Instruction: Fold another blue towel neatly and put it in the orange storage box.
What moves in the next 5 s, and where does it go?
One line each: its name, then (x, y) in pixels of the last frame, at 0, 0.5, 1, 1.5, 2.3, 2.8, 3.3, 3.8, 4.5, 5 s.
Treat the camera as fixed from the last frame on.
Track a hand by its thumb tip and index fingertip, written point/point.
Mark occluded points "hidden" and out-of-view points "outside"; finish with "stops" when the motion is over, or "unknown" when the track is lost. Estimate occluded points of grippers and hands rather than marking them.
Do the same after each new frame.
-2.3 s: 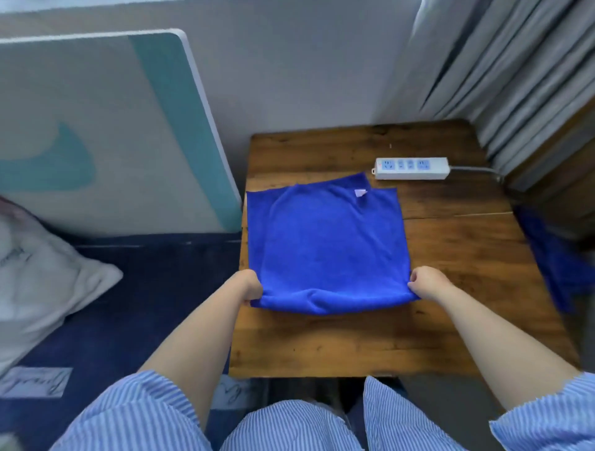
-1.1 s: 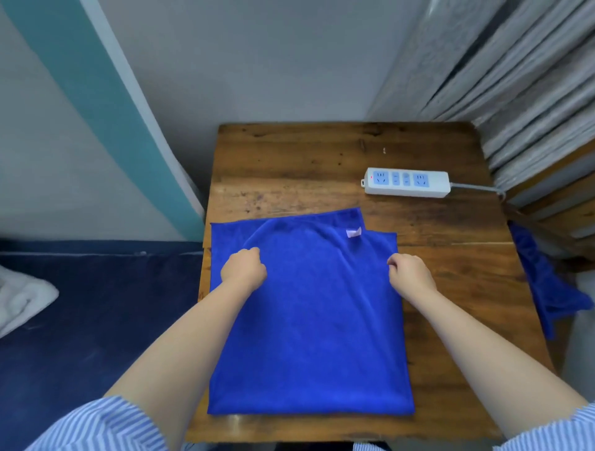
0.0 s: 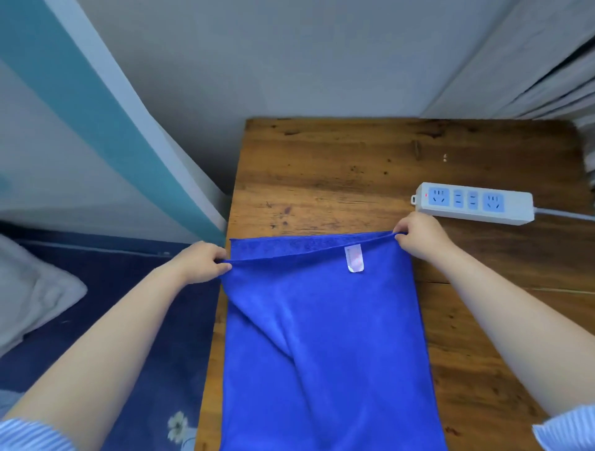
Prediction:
blue towel with white tag: (327, 349) (326, 342) (326, 346) (336, 298) (476, 420) (343, 257) (332, 321) (326, 343) stops
left hand: (227, 263)/(215, 270) (240, 238)/(238, 241) (225, 241)/(230, 234) (191, 154)/(208, 150) outside outside (206, 391)/(219, 382) (211, 444)/(221, 435) (275, 330)/(276, 324) (295, 256)/(291, 230)
right hand: (398, 232)/(393, 233) (390, 234)/(389, 235) (403, 236)/(406, 240) (549, 193)/(527, 173) unknown

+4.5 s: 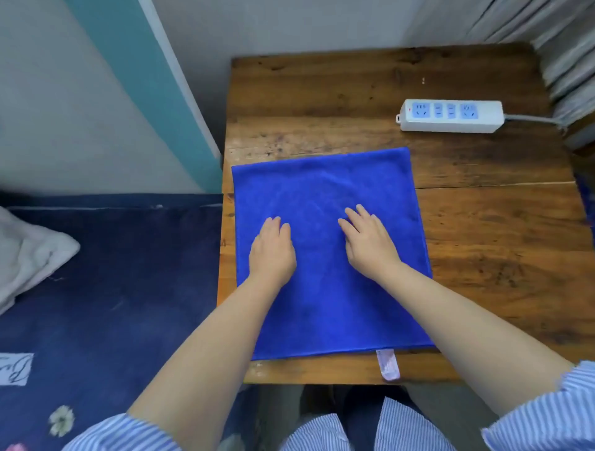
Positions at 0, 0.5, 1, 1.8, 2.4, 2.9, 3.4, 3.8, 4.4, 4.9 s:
blue towel with white tag: (327, 253) (327, 253) (327, 253) (338, 205) (339, 213) (338, 232) stops
left hand: (282, 239)/(282, 237) (293, 180)/(287, 158) (261, 173)/(246, 153) (250, 118)/(254, 111) (223, 216)/(244, 204) (221, 279)/(242, 270) (247, 274)/(255, 265) (311, 216)/(309, 200) (292, 200)/(277, 177) (266, 193)/(254, 174)
right hand: (352, 235)/(344, 219) (335, 173)/(332, 154) (382, 160)/(387, 139) (420, 107)/(417, 104) (450, 191)/(441, 193) (446, 264)/(441, 270) (441, 282)/(436, 286) (369, 236)/(364, 230) (369, 207)/(370, 178) (419, 217)/(430, 197)

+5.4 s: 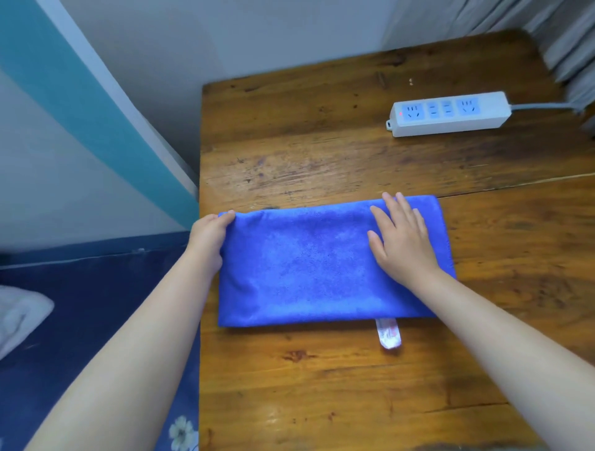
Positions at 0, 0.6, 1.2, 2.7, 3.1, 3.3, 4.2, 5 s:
blue towel with white tag: (330, 262) (326, 259) (326, 259) (326, 258) (333, 257) (337, 251) (267, 255) (270, 256)
left hand: (233, 212)/(223, 222) (215, 221)/(201, 215) (220, 232)/(205, 242) (324, 264)/(299, 228) (323, 254)/(301, 224) (330, 247)/(311, 218) (208, 309)/(219, 301) (242, 283)/(234, 245)
right hand: (372, 233)/(374, 205) (363, 228)/(371, 204) (336, 241)/(331, 207) (411, 261)/(423, 245) (423, 246)/(435, 245) (412, 214)/(426, 215) (226, 265)/(229, 263) (282, 236)/(279, 208)

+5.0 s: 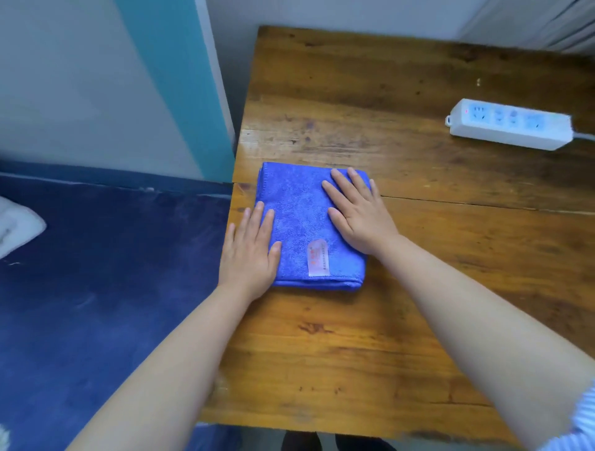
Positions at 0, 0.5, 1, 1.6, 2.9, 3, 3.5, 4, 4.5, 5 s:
blue towel with white tag: (311, 225) (311, 225) (311, 219) (311, 222) outside hidden hidden hidden hidden hidden
left hand: (279, 245)/(268, 206) (268, 280)/(257, 247) (257, 312)/(267, 267) (259, 302)/(272, 264) outside unknown
right hand: (329, 207)/(323, 178) (340, 292)/(334, 266) (334, 285)/(323, 257) (325, 269)/(319, 270) outside unknown

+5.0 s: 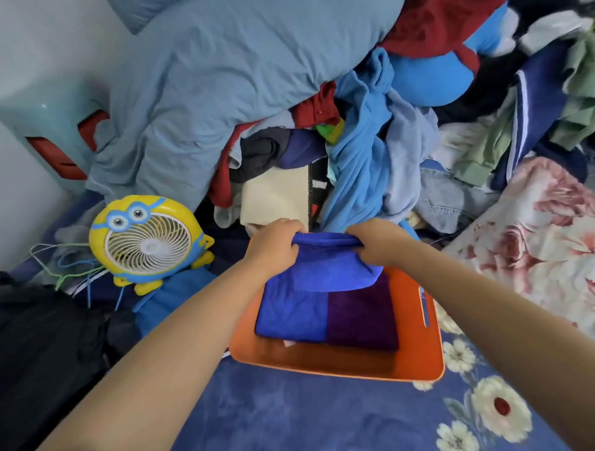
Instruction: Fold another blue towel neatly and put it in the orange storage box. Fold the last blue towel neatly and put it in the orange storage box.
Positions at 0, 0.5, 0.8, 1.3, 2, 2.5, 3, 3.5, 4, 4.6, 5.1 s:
blue towel with white tag: (330, 262) (296, 295) (298, 302) (298, 299) (300, 302) (300, 302) (300, 302) (300, 302) hidden hidden hidden
left hand: (290, 241)/(299, 235) (258, 313)/(266, 310) (272, 310)/(270, 301) (273, 291)/(265, 285) (278, 302)/(280, 284) (276, 263)/(274, 240) unknown
right hand: (360, 243)/(353, 244) (320, 360)/(312, 333) (304, 309)/(310, 299) (325, 287)/(333, 274) (323, 309)/(324, 284) (344, 267)/(342, 251) unknown

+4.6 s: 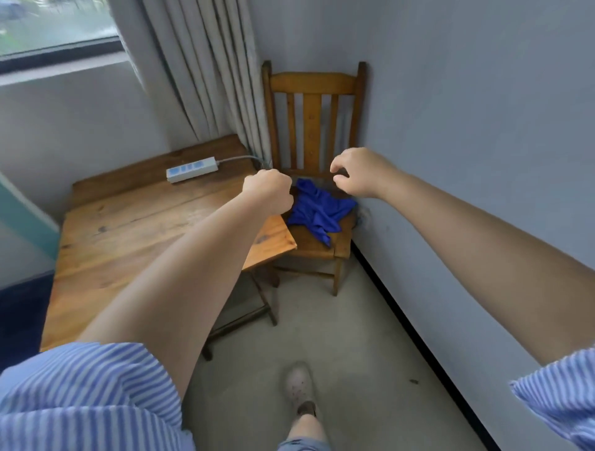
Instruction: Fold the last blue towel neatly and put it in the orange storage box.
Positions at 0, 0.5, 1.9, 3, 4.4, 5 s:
blue towel with white tag: (318, 210) (318, 210) (315, 208) (176, 53) (165, 242) (170, 247)
left hand: (286, 190)/(282, 188) (295, 168)/(293, 172) (291, 211)/(287, 213) outside/(111, 2) (122, 274)/(128, 279) (135, 269)/(137, 276)
right hand: (336, 174)/(330, 167) (343, 154)/(342, 156) (320, 205)/(323, 206) outside/(161, 8) (188, 224)/(197, 226) (190, 220)/(193, 224)

